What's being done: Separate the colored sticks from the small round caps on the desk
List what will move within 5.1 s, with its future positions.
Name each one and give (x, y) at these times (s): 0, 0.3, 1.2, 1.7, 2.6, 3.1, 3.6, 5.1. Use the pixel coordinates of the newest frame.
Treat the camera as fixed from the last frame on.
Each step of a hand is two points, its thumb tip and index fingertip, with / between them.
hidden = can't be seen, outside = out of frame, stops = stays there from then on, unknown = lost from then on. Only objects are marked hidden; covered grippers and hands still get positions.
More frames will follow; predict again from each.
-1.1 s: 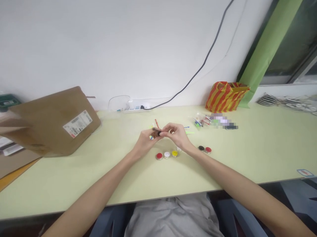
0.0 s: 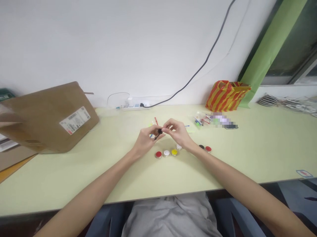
black stick: (163, 131) (162, 130) (156, 128) (156, 132) (184, 134) hidden hidden (192, 135)
black round cap: (160, 131) (159, 130) (154, 129) (157, 130) (186, 135) hidden hidden hidden
red round cap: (158, 154) (158, 154) (158, 154) (158, 154) (158, 154) (158, 154) (154, 140) (159, 127)
left hand: (165, 135)/(164, 132) (164, 133)/(165, 126) (156, 131)/(162, 123) (158, 133)/(160, 119) (154, 131)/(159, 124) (162, 150)/(155, 150) (159, 143)/(157, 143) (163, 130)/(161, 126)
right hand: (161, 129)/(164, 130) (161, 128)/(165, 126) (160, 131)/(156, 128) (160, 130)/(158, 131) (190, 136)/(188, 135) (175, 131)/(171, 131) (165, 139)/(165, 139) (159, 128)/(162, 129)

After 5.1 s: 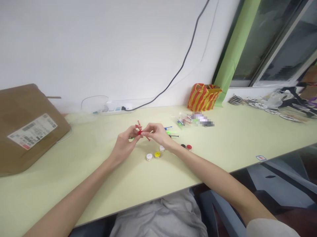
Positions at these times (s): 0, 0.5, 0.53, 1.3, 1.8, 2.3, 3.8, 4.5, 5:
red round cap: (140, 132) (140, 136) (141, 136) (149, 126) (168, 141) (170, 137) stops
red stick: (144, 134) (140, 137) (140, 137) (145, 125) (164, 140) (165, 137) stops
blue stick: (167, 128) (167, 128) (167, 128) (167, 128) (167, 128) (167, 128) (161, 125) (161, 126) hidden
left hand: (144, 135)/(143, 130) (145, 138)/(142, 137) (145, 139)/(142, 138) (145, 139)/(144, 128) (138, 136)/(142, 128) (139, 136)/(142, 129) (139, 137)/(143, 132) (135, 136)/(139, 137) (125, 134)/(130, 135)
right hand: (140, 133)/(143, 134) (141, 138)/(145, 135) (141, 139)/(145, 135) (150, 127)/(150, 128) (169, 141)/(170, 141) (168, 137)/(165, 130) (162, 124)/(162, 125) (161, 124)/(160, 125) (161, 127)/(157, 127)

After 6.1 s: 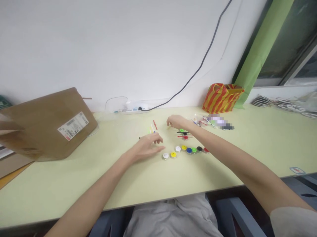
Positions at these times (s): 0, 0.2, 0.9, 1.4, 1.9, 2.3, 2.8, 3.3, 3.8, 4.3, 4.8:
white round cap: (166, 155) (165, 155) (140, 128) (143, 127) (145, 129) (153, 132) (158, 137) (159, 138) (163, 141) (180, 120) (181, 122)
white stick: (153, 138) (153, 138) (153, 138) (153, 138) (148, 115) (157, 117) (164, 138) (166, 140) (166, 142) (178, 117) (179, 121)
left hand: (163, 147)/(162, 145) (169, 157)/(166, 154) (144, 128)/(143, 127) (146, 129)/(146, 126) (149, 130)/(147, 130) (156, 134)/(152, 134) (156, 139)/(158, 139) (162, 141)/(160, 141) (162, 142)/(162, 146) (158, 134)/(159, 125) (153, 133)/(157, 127)
right hand: (173, 126)/(168, 125) (176, 124)/(172, 124) (163, 127)/(159, 128) (155, 127)/(154, 126) (153, 118)/(151, 119) (160, 117)/(162, 118) (161, 136)/(162, 137) (161, 139)/(163, 137) (161, 143)/(167, 140) (179, 119)/(178, 121) (181, 121)/(180, 123)

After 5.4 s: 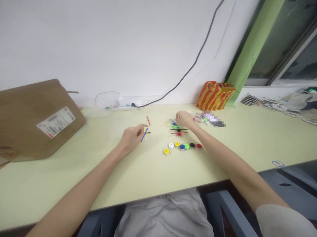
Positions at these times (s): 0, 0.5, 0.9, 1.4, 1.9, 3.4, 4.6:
yellow round cap: (166, 151) (166, 152) (146, 133) (135, 127) (136, 125) (149, 131) (146, 130)
yellow stick: hidden hidden hidden (144, 126) (146, 112) (152, 132) (161, 141)
left hand: (144, 130)/(148, 128) (145, 133)/(149, 134) (141, 125)/(147, 126) (137, 121)/(137, 122) (138, 122)/(138, 118) (156, 135)/(148, 136) (149, 126)/(147, 132)
right hand: (177, 120)/(177, 120) (172, 153)/(168, 153) (148, 136)/(146, 135) (147, 130)/(147, 130) (147, 109)/(148, 112) (151, 131)/(152, 131) (161, 140)/(162, 141)

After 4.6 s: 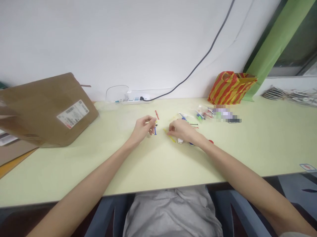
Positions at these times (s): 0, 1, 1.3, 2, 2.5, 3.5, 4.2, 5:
yellow round cap: (155, 122) (163, 123) (160, 123) (151, 125) (157, 123) (183, 105) (189, 110) (189, 112)
yellow stick: (169, 135) (158, 120) (158, 122) (157, 123) (161, 121) (176, 106) (185, 109) (185, 112)
left hand: (157, 119)/(156, 125) (161, 120)/(161, 129) (159, 119)/(161, 130) (158, 118)/(161, 129) (160, 119)/(161, 130) (161, 120)/(161, 122) (156, 128)/(159, 130) (127, 115)/(133, 110)
right hand: (169, 134)/(171, 134) (160, 122)/(164, 123) (160, 122)/(161, 123) (162, 123)/(160, 124) (163, 123)/(157, 122) (173, 110)/(171, 110) (188, 110)/(186, 110) (191, 106)/(185, 106)

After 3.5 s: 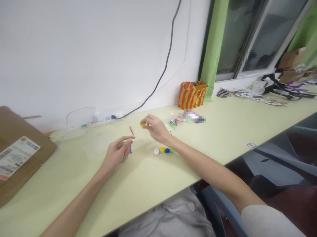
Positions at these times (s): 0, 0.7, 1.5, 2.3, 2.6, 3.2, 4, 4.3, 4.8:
white stick: hidden hidden (156, 128) (147, 129) (141, 140) (137, 143) (138, 133) hidden hidden
yellow round cap: (143, 124) (159, 122) (153, 128) stops
yellow stick: (144, 123) (159, 122) (156, 125) stops
left hand: (133, 140)/(135, 141) (131, 149)/(136, 149) (96, 142)/(103, 135) (126, 143)/(118, 126) (126, 143)/(129, 141) (118, 143)/(126, 134) (120, 144)/(128, 134) (129, 150)/(138, 134) (127, 150)/(130, 130)
right hand: (144, 126)/(142, 127) (163, 121)/(161, 121) (161, 118)/(157, 119) (147, 131)/(148, 129) (145, 136)/(147, 141) (141, 139)/(144, 143) (139, 148)/(127, 148) (137, 157)/(125, 158) (140, 140)/(137, 140)

